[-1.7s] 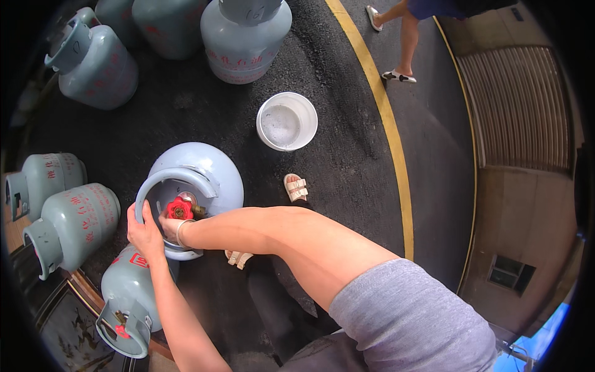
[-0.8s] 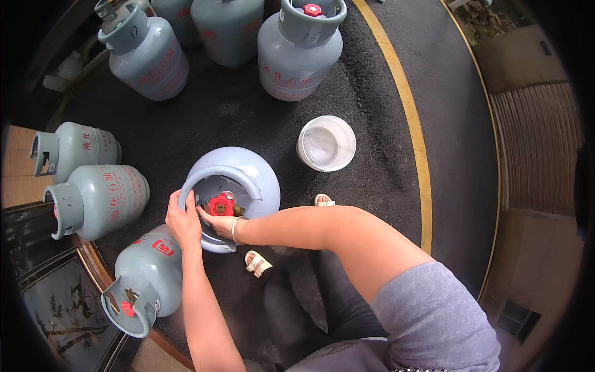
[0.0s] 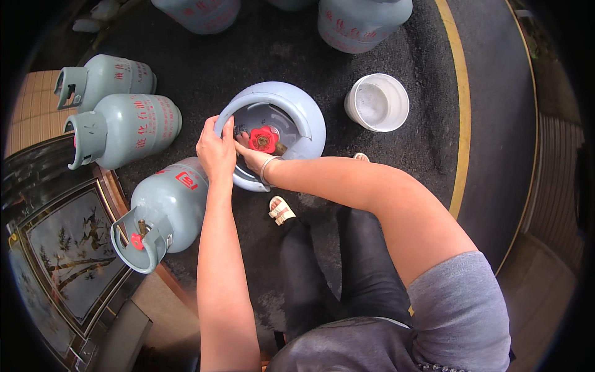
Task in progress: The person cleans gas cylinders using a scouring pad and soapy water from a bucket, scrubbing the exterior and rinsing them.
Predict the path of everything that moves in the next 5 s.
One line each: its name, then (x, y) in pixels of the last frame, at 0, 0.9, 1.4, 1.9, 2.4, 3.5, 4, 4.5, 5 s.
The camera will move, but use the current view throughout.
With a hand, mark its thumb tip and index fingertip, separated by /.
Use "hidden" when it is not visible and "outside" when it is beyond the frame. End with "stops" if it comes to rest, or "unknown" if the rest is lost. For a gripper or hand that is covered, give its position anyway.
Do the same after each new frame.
steel wool scouring pad: (241, 136) (246, 114) (287, 157) (276, 154) (282, 162) (280, 162) (279, 167) (278, 171) (291, 153)
right hand: (257, 163)/(247, 147) (235, 153)/(231, 135) (289, 173)/(266, 163) (284, 172)/(279, 152) (288, 171)/(280, 153) (286, 158)/(276, 143) (285, 158)/(273, 144) (279, 155)/(275, 145) (293, 157)/(287, 141)

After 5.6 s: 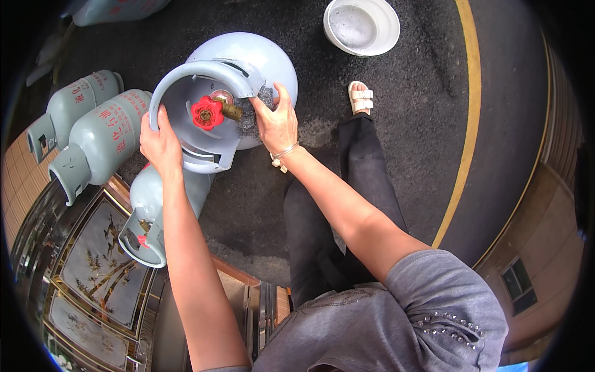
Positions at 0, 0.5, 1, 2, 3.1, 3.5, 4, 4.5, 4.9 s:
steel wool scouring pad: (258, 106) (254, 110) (252, 115) (244, 124) (248, 107) (241, 123) (250, 108) stops
right hand: (260, 114)/(248, 100) (257, 112)/(239, 101) (259, 113)/(244, 107) (250, 113)/(239, 100) (252, 118)/(235, 100) (254, 134)/(235, 124) (256, 115)/(237, 101) (249, 113)/(233, 102) (256, 122)/(236, 110)

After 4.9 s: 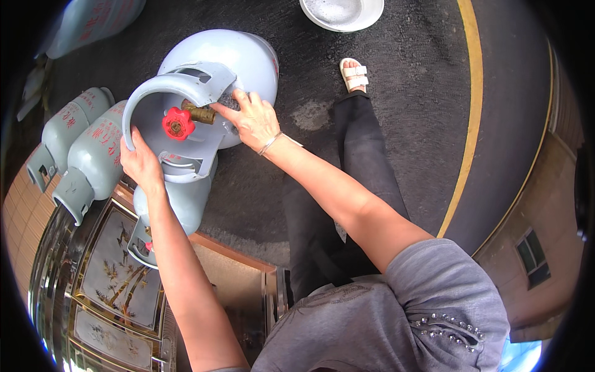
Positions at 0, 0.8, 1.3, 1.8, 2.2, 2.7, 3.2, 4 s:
pale blue gas cylinder with red valve: (208, 97) (209, 96) (208, 97) (206, 98) (204, 99) (197, 108) (192, 113) (196, 107)
steel wool scouring pad: (230, 103) (231, 102) (257, 95) (265, 89) (243, 103) (245, 118) (233, 121) hidden
left hand: (133, 126)/(132, 129) (135, 124)/(136, 128) (134, 125)/(134, 127) (135, 124)/(135, 126) (137, 122)/(138, 125) (139, 119)/(142, 123) (146, 115)/(146, 119) (147, 114)/(149, 117)
right hand: (238, 118)/(215, 110) (238, 113)/(215, 102) (260, 90)/(240, 84) (270, 75)/(255, 59) (251, 115)/(235, 96) (259, 122)/(234, 123) (255, 124)/(229, 122) (173, 127)/(168, 118)

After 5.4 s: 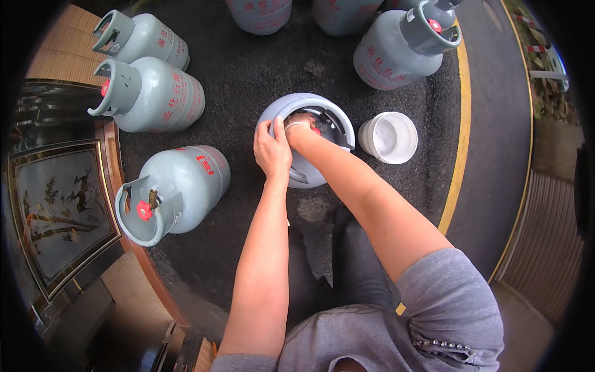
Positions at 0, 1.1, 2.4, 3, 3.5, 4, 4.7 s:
steel wool scouring pad: (316, 119) (302, 123) stops
right hand: (287, 134)/(290, 126) (335, 141)/(333, 122) (337, 138)/(337, 122) (341, 139)/(339, 131) (338, 132)/(335, 123) (338, 134)/(331, 117) (341, 149)/(342, 141)

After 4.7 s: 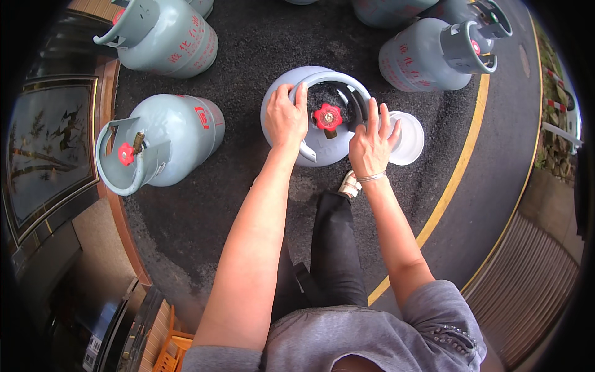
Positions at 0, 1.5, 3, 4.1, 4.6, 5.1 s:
pale blue gas cylinder with red valve: (315, 116) (330, 116) (330, 120) (326, 120) (312, 117) (313, 118)
steel wool scouring pad: (322, 96) (322, 96) hidden (337, 97) (323, 89) (307, 89)
left hand: (303, 86)/(292, 90) (276, 81)/(277, 80) (281, 78)/(284, 81) (281, 80)/(276, 82) (262, 87)/(260, 79) (257, 81)/(267, 79)
right hand: (360, 133)/(362, 126) (291, 134)/(283, 127) (305, 87)/(308, 85) (319, 65)/(319, 78) (274, 86)/(301, 75) (294, 65)/(300, 74)

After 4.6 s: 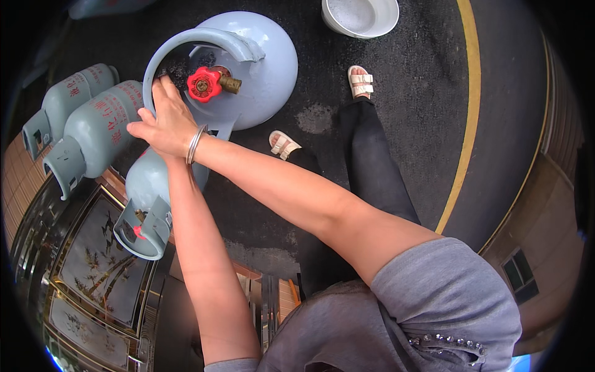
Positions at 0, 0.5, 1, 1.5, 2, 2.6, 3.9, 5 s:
steel wool scouring pad: (178, 71) (179, 78) (182, 79) (174, 75) (181, 80) (220, 116) (235, 97) (224, 102)
left hand: (156, 113)/(155, 103) (147, 116)/(157, 99) (142, 112)/(148, 99) (150, 110)/(153, 101) (146, 109)/(161, 94) (142, 113)/(157, 101) (139, 116)/(155, 103) (142, 111)/(158, 99)
right hand: (133, 132)/(155, 83) (136, 90)/(167, 70) (129, 117)/(166, 93) (138, 136)/(155, 77) (138, 107)/(168, 103) (227, 124)/(224, 118) (258, 123)/(235, 109) (241, 119)/(222, 117)

